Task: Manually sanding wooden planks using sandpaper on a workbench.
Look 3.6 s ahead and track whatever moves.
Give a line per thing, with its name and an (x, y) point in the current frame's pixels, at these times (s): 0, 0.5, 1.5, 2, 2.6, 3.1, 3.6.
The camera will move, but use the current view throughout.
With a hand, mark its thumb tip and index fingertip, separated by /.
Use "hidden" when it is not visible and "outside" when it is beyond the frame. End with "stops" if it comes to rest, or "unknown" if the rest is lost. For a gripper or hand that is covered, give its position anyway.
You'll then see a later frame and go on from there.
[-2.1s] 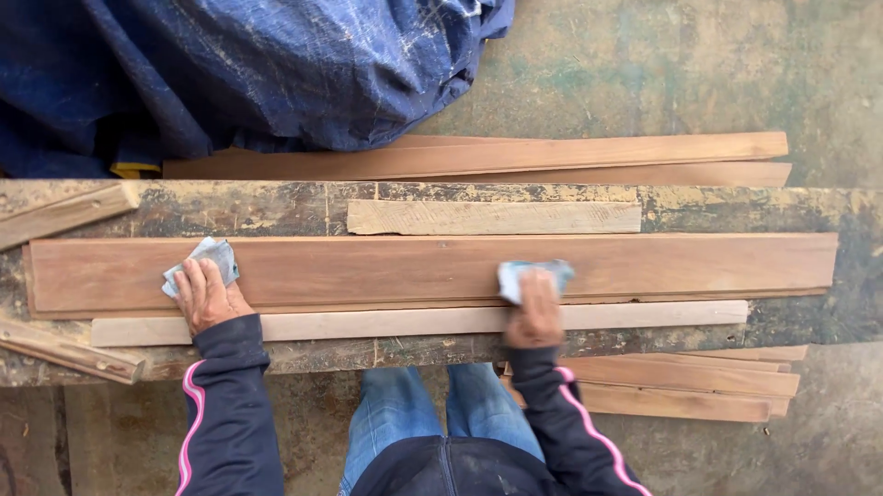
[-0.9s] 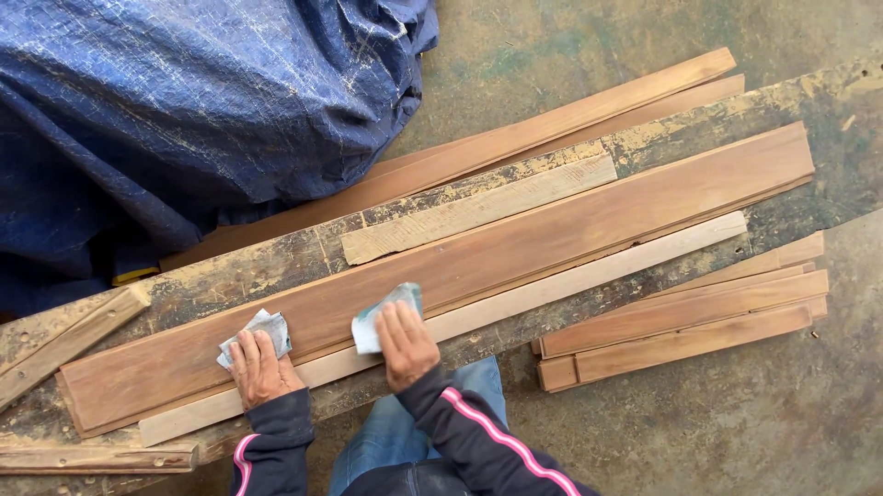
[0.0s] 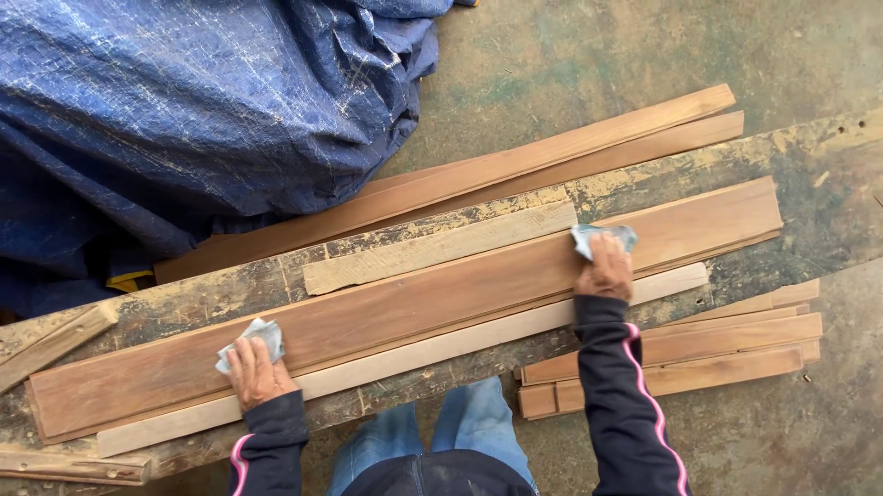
folded pale gray sandpaper: (251, 346) (478, 278) (283, 351) stops
folded blue-green sandpaper: (603, 241) (613, 238) (566, 241) (483, 282) (557, 262) (552, 267) (494, 279)
left hand: (275, 358)/(256, 337) (478, 299)/(481, 269) (294, 374)/(292, 343) stops
right hand: (596, 256)/(594, 236) (608, 261)/(606, 234) (568, 256)/(560, 234) (491, 300)/(482, 274) (539, 270)/(542, 259) (549, 274)/(548, 266) (501, 288)/(494, 273)

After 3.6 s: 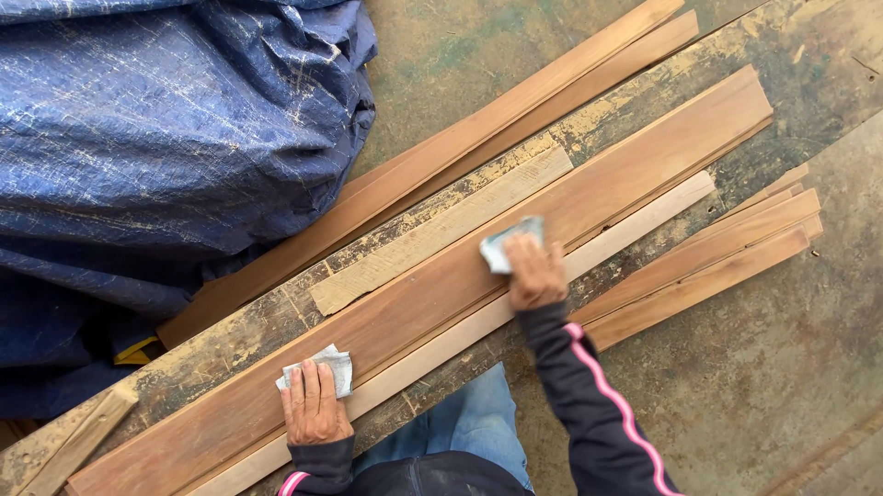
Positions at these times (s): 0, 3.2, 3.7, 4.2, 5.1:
folded pale gray sandpaper: (316, 373) hidden hidden (388, 326) (394, 321)
folded blue-green sandpaper: (512, 245) (701, 104) (651, 143) (579, 203) (682, 119)
right hand: (521, 252)/(510, 239) (713, 122)/(700, 105) (665, 158)/(651, 141) (599, 208)/(585, 185) (679, 139)/(677, 118)

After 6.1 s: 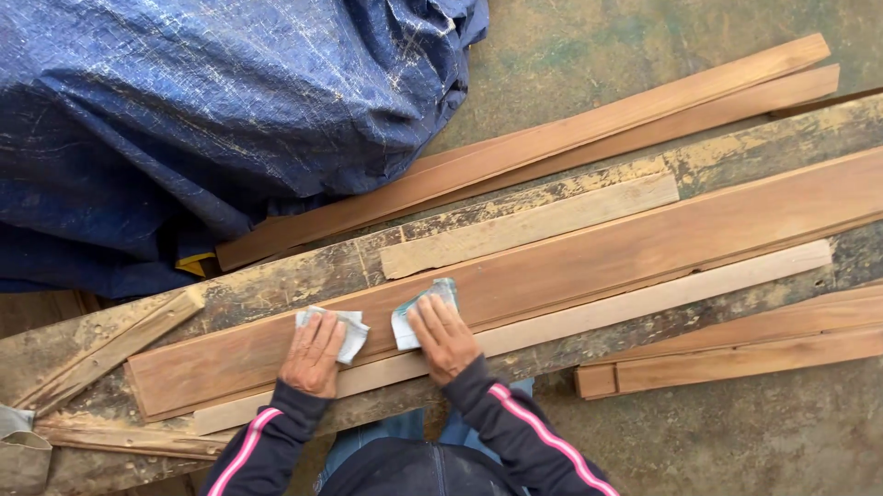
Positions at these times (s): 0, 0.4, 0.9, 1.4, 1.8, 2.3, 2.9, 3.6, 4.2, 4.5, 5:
folded pale gray sandpaper: (333, 332) (279, 341) (274, 343) (276, 343) (278, 344) (276, 342) (275, 341) (245, 353) stops
folded blue-green sandpaper: (424, 313) (483, 262) (442, 273) (450, 270) (547, 244) (542, 245) (528, 262) (326, 329) (342, 356) (529, 298) (576, 283)
left hand: (333, 350)/(343, 322) (271, 359)/(282, 335) (275, 362)/(280, 336) (276, 364)/(280, 338) (276, 364)/(280, 337) (276, 364)/(281, 337) (277, 365)/(282, 338) (247, 378)/(255, 349) stops
right hand: (449, 322)/(434, 295) (478, 283)/(479, 254) (435, 291)/(436, 265) (444, 288)/(448, 264) (525, 256)/(531, 239) (521, 264)/(521, 241) (499, 281)/(502, 259) (356, 339)/(348, 310) (370, 365)/(358, 339) (502, 314)/(504, 294) (545, 298)/(550, 277)

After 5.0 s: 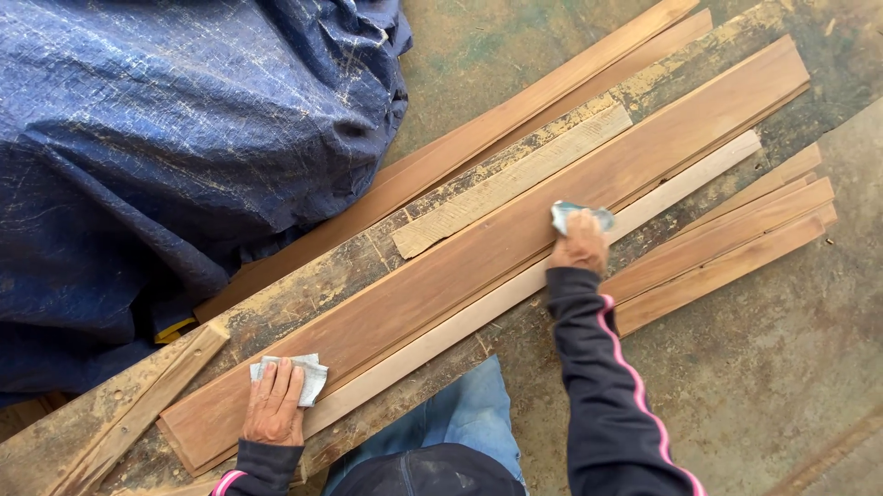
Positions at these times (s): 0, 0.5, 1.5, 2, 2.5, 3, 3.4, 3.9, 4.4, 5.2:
folded pale gray sandpaper: (290, 378) (293, 375) (295, 374) (259, 405) (224, 421) (228, 424) (223, 420) stops
folded blue-green sandpaper: (581, 219) (592, 201) (532, 228) (308, 351) (361, 309) (346, 322) (442, 256) (460, 250) (476, 261) (308, 359)
left hand: (300, 404)/(300, 370) (300, 404)/(300, 368) (312, 399)/(301, 366) (271, 428)/(266, 394) (236, 445)/(227, 412) stops
right hand: (557, 242)/(556, 221) (574, 219)/(575, 203) (549, 249)/(531, 230) (344, 354)/(323, 332) (368, 329)/(361, 303) (358, 337)/(350, 308) (425, 280)/(420, 257) (440, 275)/(440, 251) (454, 283)/(451, 264) (336, 365)/(318, 342)

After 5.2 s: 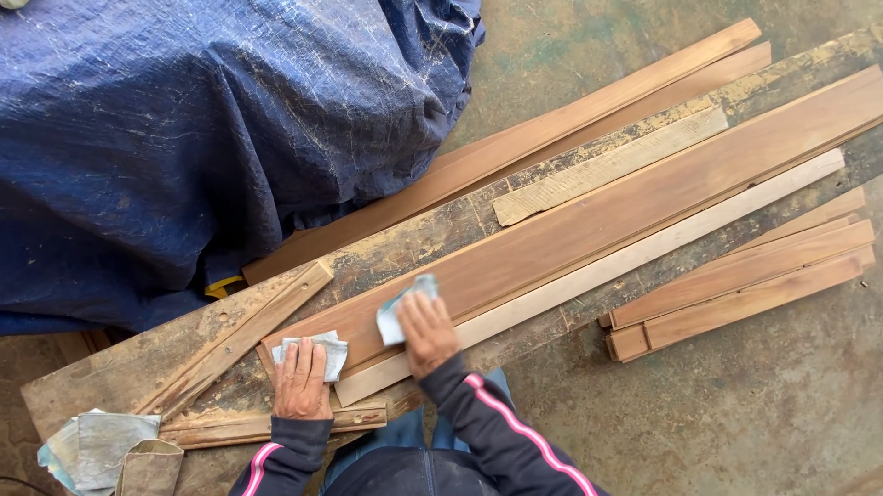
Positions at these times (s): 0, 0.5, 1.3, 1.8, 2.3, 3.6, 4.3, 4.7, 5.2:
folded pale gray sandpaper: (312, 355) (557, 255) (433, 309) (496, 257) (555, 234) (388, 333) (355, 342) stops
folded blue-green sandpaper: (406, 309) (648, 200) (690, 187) (690, 187) (691, 190) (597, 246) (464, 310) (574, 239) (630, 192)
left hand: (323, 382)/(320, 349) (548, 287)/(545, 253) (472, 313)/(458, 289) (521, 268)/(517, 243) (559, 254)/(553, 229) (411, 337)/(388, 321) (377, 352)/(357, 332) stops
right hand: (429, 319)/(418, 294) (639, 221)/(638, 198) (683, 207)/(679, 185) (682, 207)/(679, 186) (682, 209)/(678, 188) (595, 268)/(583, 245) (485, 327)/(461, 304) (573, 264)/(566, 237) (619, 212)/(616, 190)

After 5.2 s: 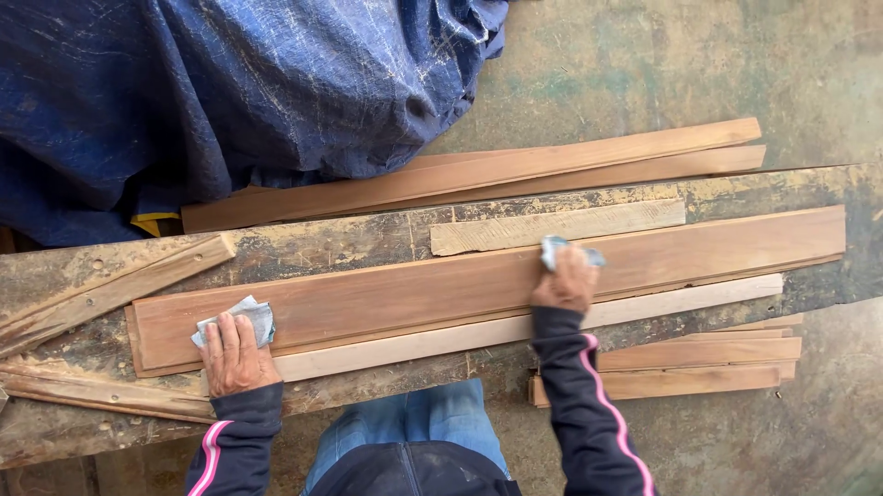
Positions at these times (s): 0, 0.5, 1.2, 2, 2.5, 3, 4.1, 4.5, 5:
folded pale gray sandpaper: (236, 324) (316, 308) (474, 287) (363, 317) stops
folded blue-green sandpaper: (570, 255) (662, 257) (694, 254) (522, 272) (531, 263) (464, 268) (466, 286) (578, 258) (646, 269)
left hand: (262, 341)/(242, 317) (354, 321)/(335, 299) (496, 298)/(488, 284) (385, 331)/(367, 310) stops
right hand: (554, 271)/(557, 249) (641, 274)/(641, 251) (681, 272)/(682, 252) (541, 290)/(533, 260) (535, 283)/(534, 253) (475, 287)/(472, 256) (471, 310)/(460, 279) (564, 281)/(568, 254) (618, 282)/(628, 263)

